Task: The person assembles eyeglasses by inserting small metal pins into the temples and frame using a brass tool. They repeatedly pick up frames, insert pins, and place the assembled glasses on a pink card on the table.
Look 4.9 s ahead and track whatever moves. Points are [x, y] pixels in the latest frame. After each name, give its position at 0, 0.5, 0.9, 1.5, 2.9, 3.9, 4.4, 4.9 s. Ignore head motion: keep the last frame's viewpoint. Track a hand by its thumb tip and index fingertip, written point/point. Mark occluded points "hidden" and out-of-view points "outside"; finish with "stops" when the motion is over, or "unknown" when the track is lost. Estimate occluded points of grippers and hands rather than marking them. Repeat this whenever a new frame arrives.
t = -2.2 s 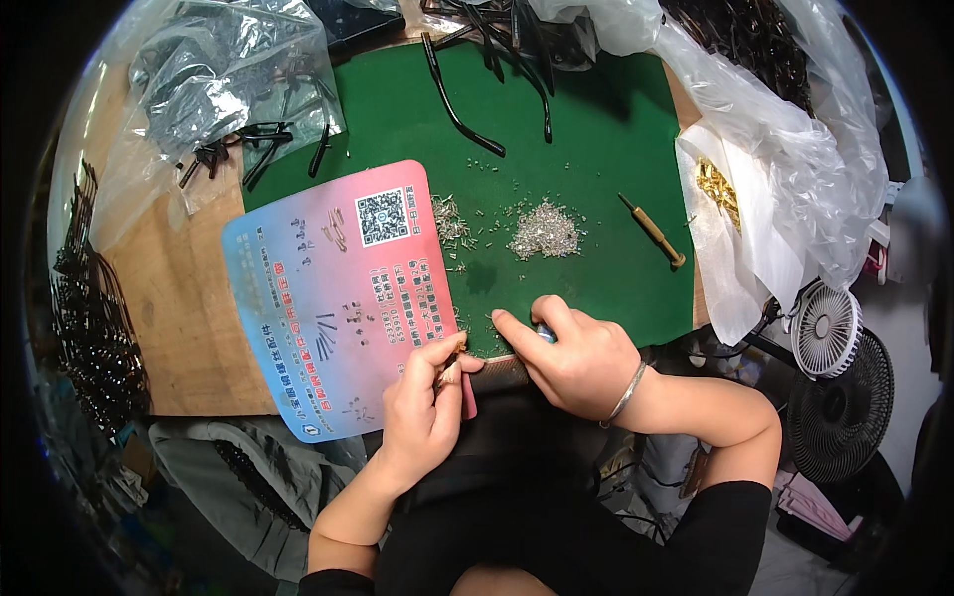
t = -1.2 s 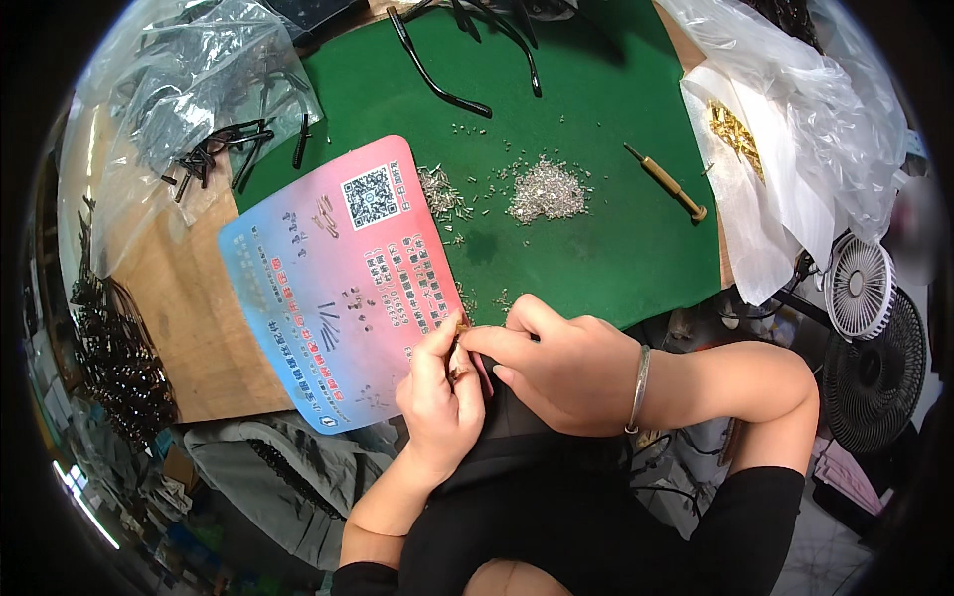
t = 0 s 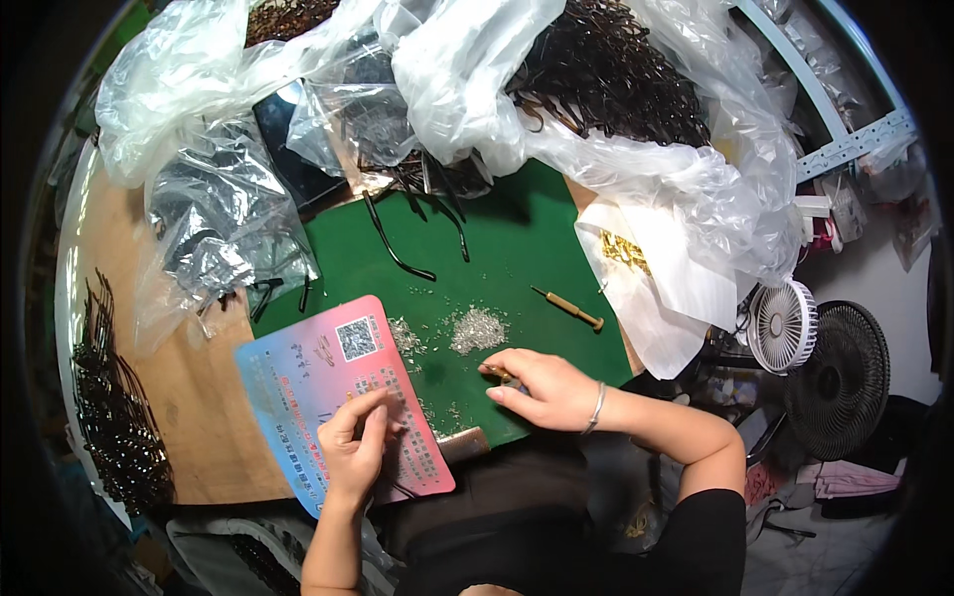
brass tool with blue-grey grip: [510, 380] [556, 121] [585, 235] [502, 460] [482, 386] [477, 413] [460, 417] [457, 414]
dark brown eyeglass front frame: hidden [547, 104] [558, 200] [430, 436] [439, 482] stops
dark temple arm with metal trim: hidden [353, 512] [398, 458] [318, 431] [387, 486] [362, 462] [354, 448] [358, 449]
dark temple arm with metal trim: [391, 480] [383, 492] [390, 488] [401, 482] [432, 473] [426, 480] stops
left hand: [376, 416]/[382, 397] [405, 446]/[405, 424] [388, 417]/[384, 416] [380, 425]/[375, 416] [406, 428]/[408, 416] [409, 433]/[413, 413] [405, 424]/[409, 415] [403, 426]/[408, 413]
right hand: [494, 389]/[491, 363] [551, 129]/[556, 128] [582, 239]/[581, 228] [492, 474]/[476, 464] [482, 405]/[447, 379] [467, 446]/[437, 426] [467, 435]/[438, 417] [464, 426]/[430, 415]

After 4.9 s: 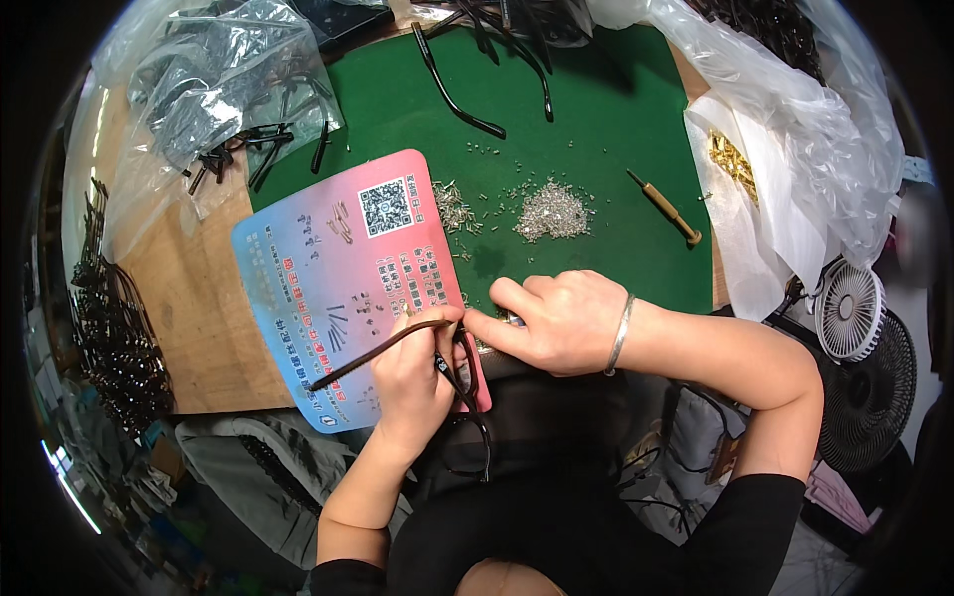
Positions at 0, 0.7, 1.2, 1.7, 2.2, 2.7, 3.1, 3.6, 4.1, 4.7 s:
brass tool with blue-grey grip: [510, 317] [510, 315] [566, 304] [561, 308] [557, 312] [569, 329] [556, 329] [539, 355] [534, 358] [513, 353]
dark brown eyeglass front frame: [473, 396] [472, 398] [459, 379] [432, 309] [432, 309] [432, 306] [422, 297] [431, 295] stops
dark temple arm with metal trim: [379, 350] [384, 362] [367, 369] [359, 273] [359, 273] [338, 282] [303, 257] [321, 254] [333, 270] [346, 263]
dark temple arm with metal trim: [468, 399] [462, 401] [440, 402] [349, 396] [272, 378] [456, 489] [430, 477] [443, 455] [455, 468] [451, 462]
left hand: [439, 324]/[448, 310] [444, 333]/[450, 309] [429, 316]/[434, 295] [375, 327]/[372, 300] [362, 355]/[371, 348] [466, 403]/[469, 391] [466, 394]/[458, 388] [468, 380]/[458, 374] stops
right hand: [516, 333]/[476, 314] [513, 331]/[478, 311] [539, 344]/[516, 308] [561, 341]/[537, 300] [552, 332]/[519, 301] [548, 343]/[512, 319] [541, 347]/[509, 324] [536, 378]/[490, 362] [531, 383]/[482, 371] [523, 375]/[489, 357]

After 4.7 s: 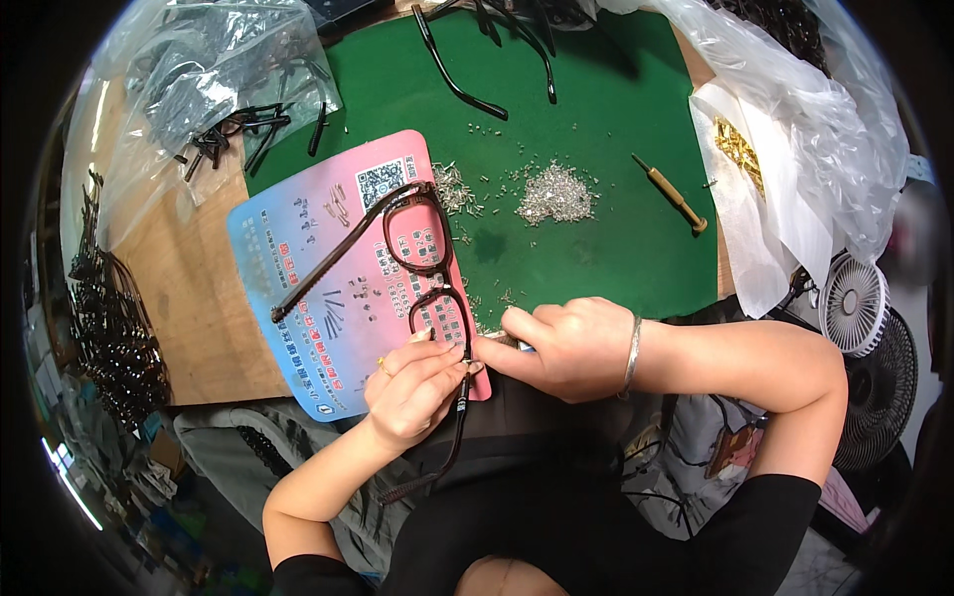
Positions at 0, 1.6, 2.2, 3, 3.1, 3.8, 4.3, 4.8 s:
brass tool with blue-grey grip: [514, 341] [561, 309] [639, 270] [700, 182] [695, 184] [723, 195] [685, 208] [600, 323]
dark brown eyeglass front frame: [438, 280] [266, 381] stops
dark temple arm with metal trim: [343, 247] [274, 277] stops
dark temple arm with metal trim: [450, 453] hidden [202, 325] stops
black temple arm: hidden hidden [242, 262] [504, 326] [507, 325] [530, 343] [513, 337] [537, 362]
small tan-handled screwdriver: [671, 194] [671, 194] [671, 194] [671, 194] [671, 194] [671, 194] [633, 148] [630, 151]
left hand: [469, 369]/[458, 366] [238, 139]/[233, 144] [244, 246]/[243, 198] [509, 343]/[506, 292] [509, 341]/[509, 292] [534, 356]/[542, 321] [513, 351]/[520, 317] [537, 376]/[547, 339]
right hand: [525, 364]/[490, 345] [549, 328]/[536, 294] [634, 286]/[627, 263] [686, 192]/[694, 193] [689, 195]/[694, 195] [696, 193]/[706, 197] [645, 220]/[652, 225] [549, 336]/[551, 319]

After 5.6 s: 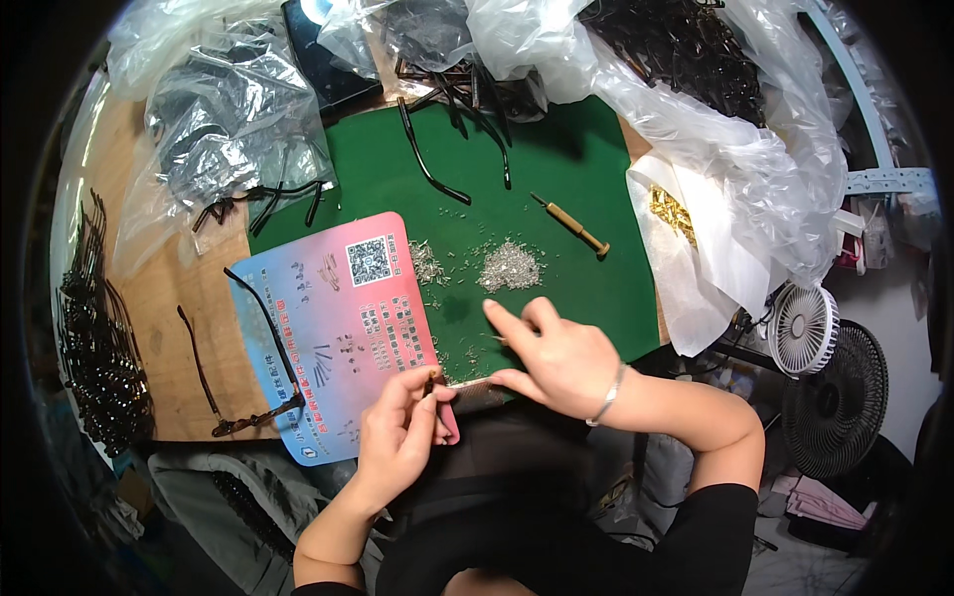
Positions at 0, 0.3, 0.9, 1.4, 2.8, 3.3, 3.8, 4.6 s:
brass tool with blue-grey grip: [522, 334] [545, 327] [551, 336] [546, 334] [474, 382] [481, 389] [520, 366] [551, 354]
black temple arm: [428, 389] [437, 376] [440, 385] [440, 389] [438, 401] [437, 397] [483, 390] [395, 105]
left hand: [430, 396]/[436, 369] [441, 385]/[445, 360] [445, 388]/[450, 364] [443, 392]/[447, 367] [444, 381]/[442, 358] [443, 378]/[442, 353] [477, 401]/[488, 392] [406, 125]/[374, 104]
right hand: [499, 377]/[496, 310] [538, 359]/[533, 309] [537, 354]/[514, 316] [534, 350]/[511, 315] [470, 392]/[455, 383] [474, 398]/[456, 367] [495, 392]/[495, 371] [531, 374]/[529, 351]

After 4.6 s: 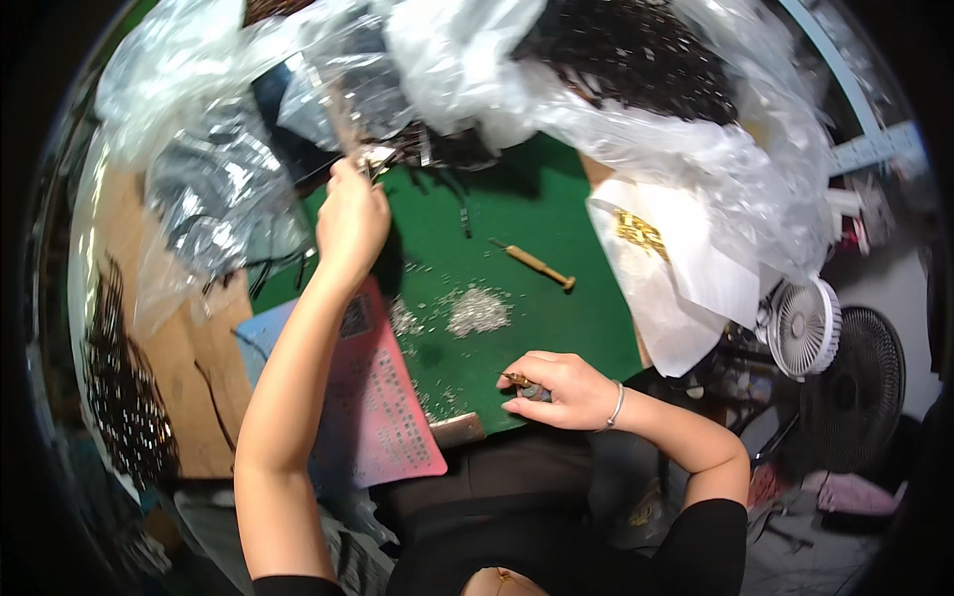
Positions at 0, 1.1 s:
brass tool with blue-grey grip: [528, 387] [596, 290]
black temple arm: [367, 167] [389, 433]
left hand: [379, 184]/[349, 168] [422, 423]/[410, 424]
right hand: [510, 407]/[507, 386] [579, 294]/[601, 261]

